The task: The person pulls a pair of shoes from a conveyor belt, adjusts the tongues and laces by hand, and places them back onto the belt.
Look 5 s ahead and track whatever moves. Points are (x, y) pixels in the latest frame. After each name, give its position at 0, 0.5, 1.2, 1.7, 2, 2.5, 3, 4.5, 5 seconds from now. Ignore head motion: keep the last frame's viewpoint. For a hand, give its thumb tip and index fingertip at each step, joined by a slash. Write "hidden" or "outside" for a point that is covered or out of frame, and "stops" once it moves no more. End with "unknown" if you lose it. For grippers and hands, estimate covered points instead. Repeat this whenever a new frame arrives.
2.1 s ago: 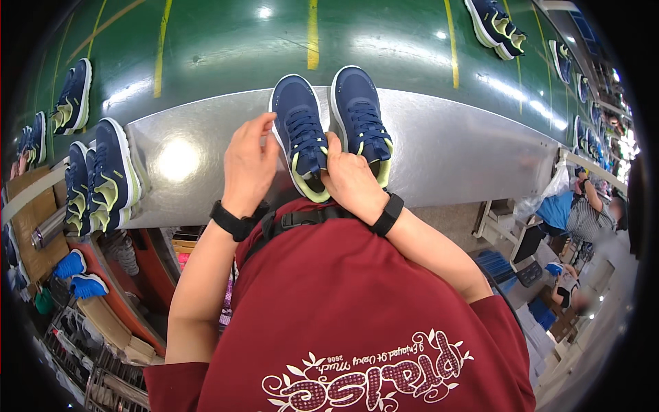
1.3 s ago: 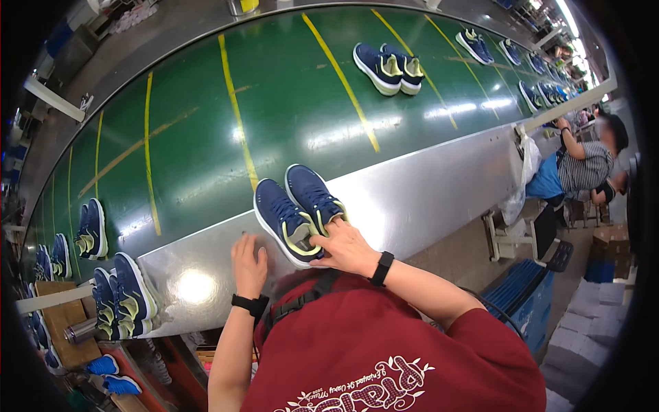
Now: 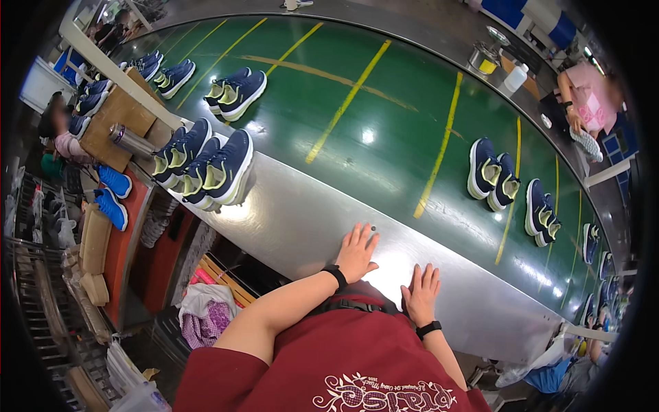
navy sneaker with lime lining: (223, 90) (223, 90) (237, 102) (350, 200) (367, 237) (375, 238) stops
navy sneaker with lime lining: (244, 96) (244, 96) (263, 97) (381, 232) (392, 259) (396, 255) (396, 253) (400, 266) (394, 265)
left hand: (377, 265)/(377, 235) (249, 118)/(245, 103) (263, 110)/(249, 105) (350, 270)/(351, 252) (347, 283)/(365, 273) (376, 298)/(372, 285) (378, 298)/(376, 289) (385, 264)/(388, 255) (377, 250)/(386, 238)
right hand: (403, 289)/(419, 267) (396, 286)/(420, 267) (390, 291)/(421, 273) (370, 260)/(403, 243) (378, 280)/(408, 259) (400, 270)/(400, 265) (398, 276)/(398, 267) (393, 292)/(410, 271) (392, 290)/(408, 271)

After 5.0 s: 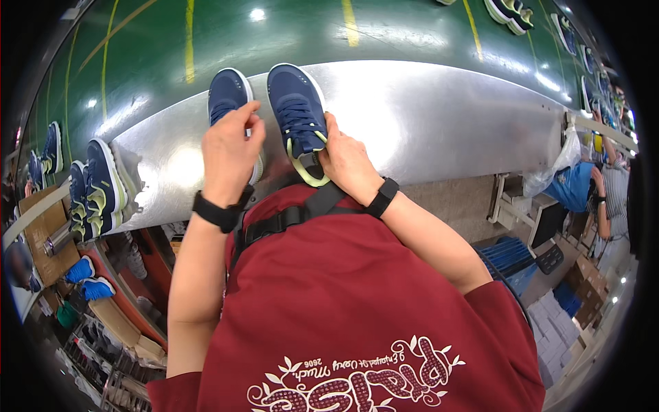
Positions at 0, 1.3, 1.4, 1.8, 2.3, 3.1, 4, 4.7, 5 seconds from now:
navy sneaker with lime lining: (230, 108) (230, 108) (230, 108) (230, 108) (230, 108) (230, 108) (247, 123) (247, 125) (242, 127)
navy sneaker with lime lining: (300, 123) (301, 121) (303, 121) (302, 122) (307, 126) (323, 107) (303, 93) stops
left hand: (256, 125)/(257, 104) (281, 153)/(291, 133) (274, 147)/(285, 122) (276, 131)/(288, 111) (324, 114)/(325, 111) (251, 171)/(245, 149) (263, 153)/(228, 115) (260, 159)/(231, 116) (259, 159)/(230, 117)
right hand: (326, 151)/(331, 117) (330, 148)/(336, 116) (329, 148)/(335, 115) (331, 147)/(336, 115) (330, 148)/(338, 116) (347, 135)/(354, 100) (268, 121)/(261, 111) (274, 126)/(271, 109) (268, 128)/(257, 111)

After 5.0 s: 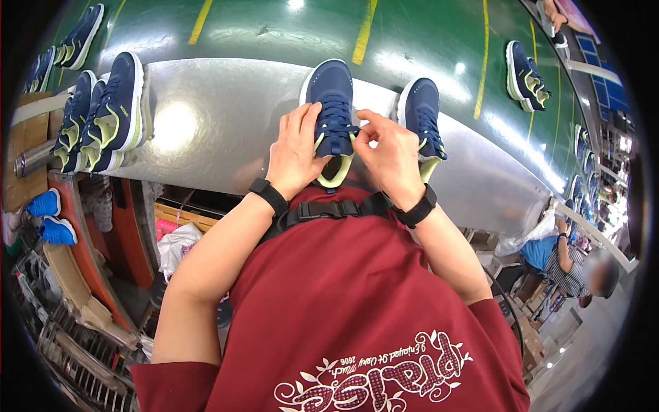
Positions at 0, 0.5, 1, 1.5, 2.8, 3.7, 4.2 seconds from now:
left hand: (322, 157)/(319, 105) (308, 142)/(309, 107) (314, 123)/(318, 109) (286, 95)/(299, 74) (297, 129)/(298, 109) (305, 127)/(321, 105) (323, 163)/(301, 104)
right hand: (362, 136)/(357, 116) (342, 165)/(355, 128) (339, 156)/(350, 132) (337, 157)/(350, 126) (337, 156)/(348, 128) (336, 155)/(347, 127) (366, 125)/(363, 114)

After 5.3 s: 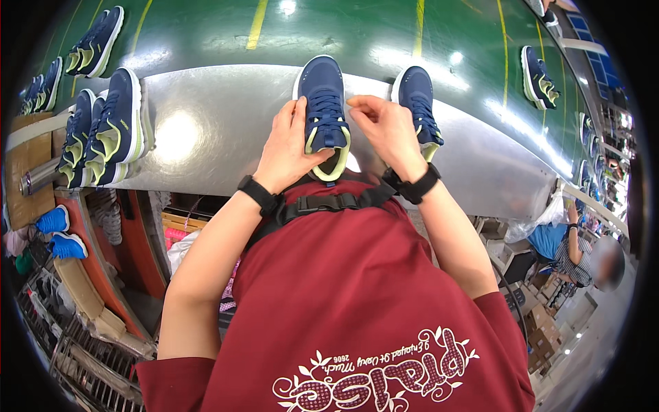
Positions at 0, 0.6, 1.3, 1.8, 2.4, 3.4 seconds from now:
left hand: (326, 153)/(302, 99) (320, 152)/(302, 97) (317, 153)/(300, 101) (304, 106)/(303, 91) (288, 103)/(291, 80) (340, 96)/(340, 95)
right hand: (357, 111)/(354, 102) (348, 105)/(340, 80) (357, 154)/(362, 131) (332, 152)/(348, 114) (331, 152)/(345, 115) (330, 150)/(342, 116)

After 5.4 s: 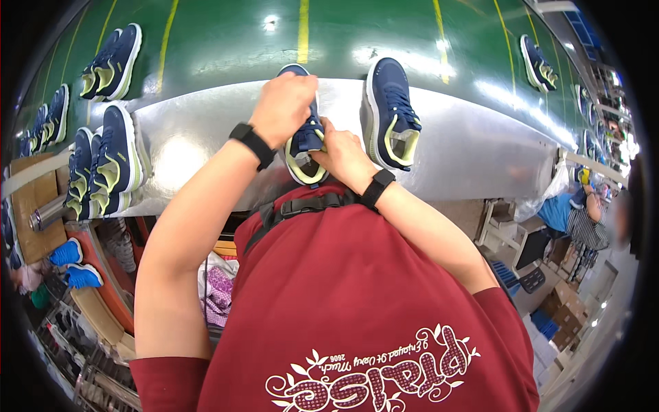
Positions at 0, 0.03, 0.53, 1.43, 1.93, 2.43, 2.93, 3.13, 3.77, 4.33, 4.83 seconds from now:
left hand: (303, 100)/(312, 89) (301, 103)/(309, 90) (272, 121)/(286, 97) (278, 126)/(277, 113) (297, 167)/(274, 123) unknown
right hand: (316, 153)/(325, 120) (316, 153)/(325, 119) (315, 153)/(320, 119) (307, 112)/(296, 103) (298, 111)/(293, 103) (313, 106)/(286, 80) (338, 111)/(315, 89) (337, 135)/(324, 105) (322, 153)/(327, 108) (320, 150)/(325, 111) (317, 149)/(319, 114)

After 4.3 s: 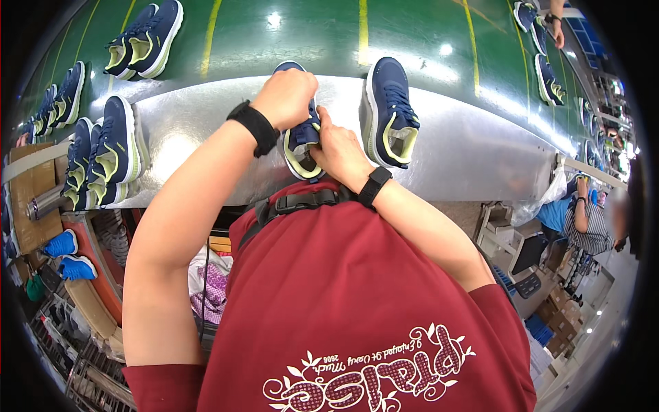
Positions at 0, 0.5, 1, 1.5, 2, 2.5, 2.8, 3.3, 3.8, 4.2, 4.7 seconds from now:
left hand: (299, 104)/(306, 93) (291, 120)/(302, 102) (291, 116)/(294, 98) (295, 105)/(300, 99) (275, 121)/(279, 101) (262, 126)/(275, 109) (281, 128)/(284, 110) (275, 125)/(279, 115) (272, 127)/(272, 110) (283, 118)/(288, 112) (287, 119)/(282, 101)

